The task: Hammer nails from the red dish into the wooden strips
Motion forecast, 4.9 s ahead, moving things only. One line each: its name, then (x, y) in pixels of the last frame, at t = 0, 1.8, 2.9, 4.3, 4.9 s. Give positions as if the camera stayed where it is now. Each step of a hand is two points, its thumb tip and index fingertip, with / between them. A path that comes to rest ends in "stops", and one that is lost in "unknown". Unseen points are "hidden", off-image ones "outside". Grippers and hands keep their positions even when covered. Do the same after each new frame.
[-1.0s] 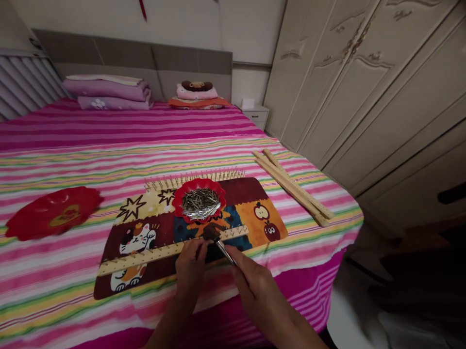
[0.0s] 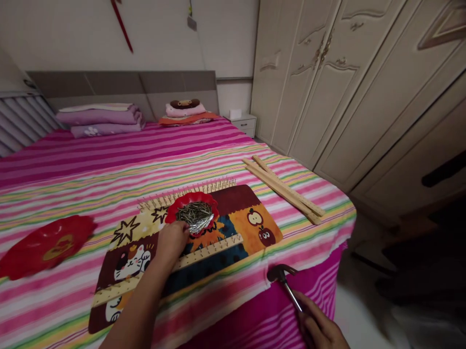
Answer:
claw hammer: (291, 295) (290, 296) (269, 290) hidden (290, 297)
left hand: (186, 229)/(188, 230) (191, 251)/(188, 252) (193, 260)/(192, 257) (184, 231)/(187, 232) (183, 226)/(186, 229)
right hand: (300, 310)/(291, 293) (299, 311)/(292, 293) (279, 313)/(268, 288) unknown

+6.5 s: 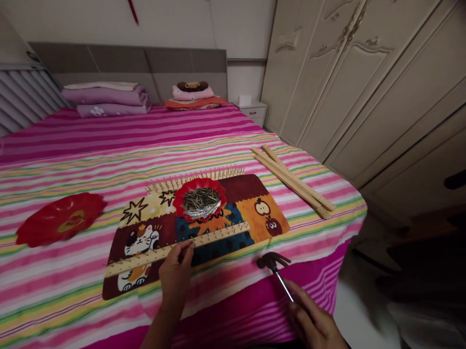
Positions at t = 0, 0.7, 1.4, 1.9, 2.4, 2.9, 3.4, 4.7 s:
claw hammer: (282, 283) (210, 254) (282, 279) (289, 286) stops
small metal nail: hidden hidden hidden hidden hidden (168, 266) (167, 261) (179, 253)
left hand: (192, 245)/(191, 244) (192, 248)/(193, 245) (178, 240)/(180, 237) (191, 211)/(192, 215) (181, 214)/(179, 218) (157, 271)/(156, 277) (159, 263)/(156, 270) (174, 256)/(173, 262)
right hand: (292, 303)/(283, 281) (220, 267)/(205, 247) (293, 294)/(281, 274) (299, 296)/(287, 283) (297, 298)/(287, 284) stops

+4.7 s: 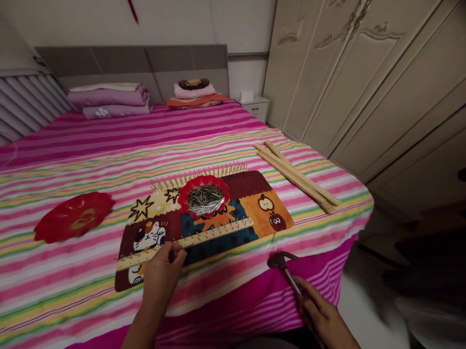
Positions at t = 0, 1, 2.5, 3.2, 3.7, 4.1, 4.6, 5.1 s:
claw hammer: (292, 280) (291, 281) (232, 256) hidden hidden (296, 275) stops
small metal nail: (184, 248) (189, 241) (191, 240) hidden hidden hidden hidden hidden
left hand: (180, 251)/(179, 257) (186, 243)/(185, 244) (189, 248)/(190, 244) (197, 209)/(199, 212) (198, 206)/(199, 209) (197, 206)/(198, 210) (192, 208)/(195, 203) (174, 240)/(174, 235)
right hand: (299, 292)/(291, 277) (298, 292)/(290, 276) (241, 273)/(227, 250) unknown

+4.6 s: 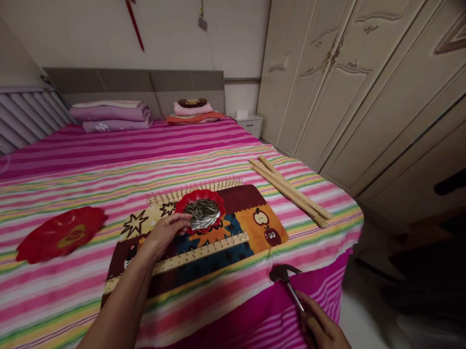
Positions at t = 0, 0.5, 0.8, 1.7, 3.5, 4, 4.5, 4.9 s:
claw hammer: (294, 295) (294, 296) (295, 296) (285, 299) (256, 316) (268, 317) (301, 291) (296, 292)
wooden strip with dot marks and some nails: (182, 259) (182, 259) (182, 259) (182, 259) hidden (233, 244) (238, 241) (238, 241)
left hand: (189, 223)/(192, 217) (170, 257)/(170, 251) (173, 261)/(172, 257) (175, 261)/(174, 260) unknown
right hand: (301, 309)/(294, 292) (301, 311)/(295, 293) (302, 312)/(295, 292) (295, 319)/(285, 296) (267, 342)/(254, 310) (281, 343)/(265, 311) (307, 305)/(301, 289) (303, 305)/(296, 290)

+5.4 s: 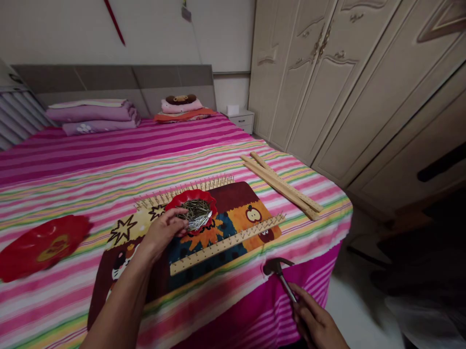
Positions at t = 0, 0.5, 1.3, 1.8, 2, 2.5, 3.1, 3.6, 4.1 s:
claw hammer: (286, 286) (288, 288) (289, 290) (289, 289) (288, 290) (289, 290) (256, 264) (250, 258) hidden
left hand: (190, 220)/(192, 218) (220, 251)/(220, 246) (223, 246)/(224, 243) (223, 246)/(223, 244) (225, 246)/(225, 242) (228, 247)/(229, 243) (224, 248)/(228, 250) (224, 248)/(228, 250) (191, 231)/(193, 229)
right hand: (295, 299)/(288, 284) (296, 300)/(288, 285) (295, 301)/(287, 284) (293, 302)/(287, 285) (293, 302)/(287, 284) (293, 302)/(287, 284) (269, 287)/(258, 264) (260, 279)/(249, 254) unknown

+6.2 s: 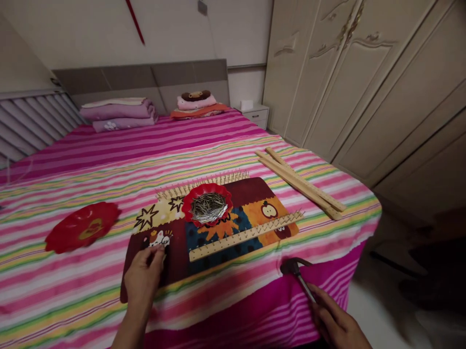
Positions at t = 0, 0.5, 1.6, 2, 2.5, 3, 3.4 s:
claw hammer: (305, 288) (306, 288) (307, 288) (302, 287) (257, 251) (284, 272) (308, 289)
small metal nail: (163, 246) (171, 252) (231, 238) (232, 237) (234, 238) hidden hidden
left hand: (161, 248)/(161, 248) (170, 255)/(166, 261) (232, 240)/(231, 239) (232, 241)/(233, 240) (232, 242)/(235, 242) (231, 246)/(232, 242) (201, 218)/(203, 218)
right hand: (314, 300)/(306, 285) (313, 300)/(305, 284) (314, 301)/(304, 284) (312, 302)/(300, 282) (266, 267)/(254, 244) (297, 292)/(283, 266) (317, 303)/(306, 287)

